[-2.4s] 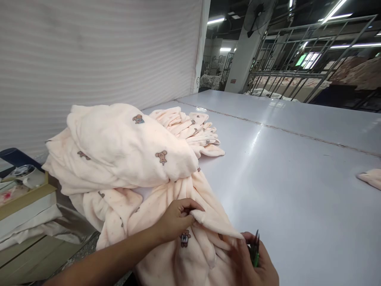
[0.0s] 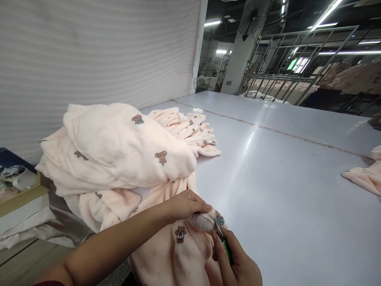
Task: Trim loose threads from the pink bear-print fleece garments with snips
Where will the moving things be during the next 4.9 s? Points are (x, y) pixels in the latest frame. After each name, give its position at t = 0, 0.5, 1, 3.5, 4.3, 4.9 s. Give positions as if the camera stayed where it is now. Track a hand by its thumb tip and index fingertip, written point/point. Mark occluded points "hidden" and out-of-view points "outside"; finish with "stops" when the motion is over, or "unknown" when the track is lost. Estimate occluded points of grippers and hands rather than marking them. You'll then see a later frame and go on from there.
green-handled thread snips: hidden hidden (223, 235) (231, 235) outside outside
pink bear-print fleece garment: (177, 242) (178, 244) (177, 242) (181, 242) (205, 258) (252, 283)
left hand: (216, 209)/(212, 222) (217, 208)/(216, 220) (210, 197)/(213, 206) (213, 204)/(198, 203) (213, 252)/(220, 243) (260, 231)/(265, 209)

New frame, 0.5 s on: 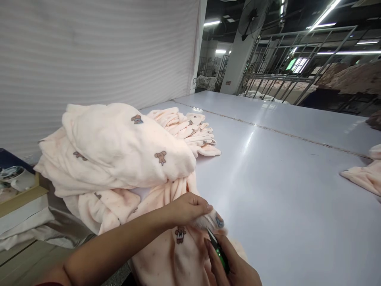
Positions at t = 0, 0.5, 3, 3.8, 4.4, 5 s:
green-handled thread snips: hidden (223, 235) (231, 235) outside outside outside
pink bear-print fleece garment: (177, 245) (177, 243) (180, 242) (205, 258) (252, 283) (252, 275)
left hand: (217, 208)/(215, 220) (210, 197)/(213, 206) (212, 204)/(198, 203) (213, 251)/(220, 243) (260, 231)/(264, 208) outside

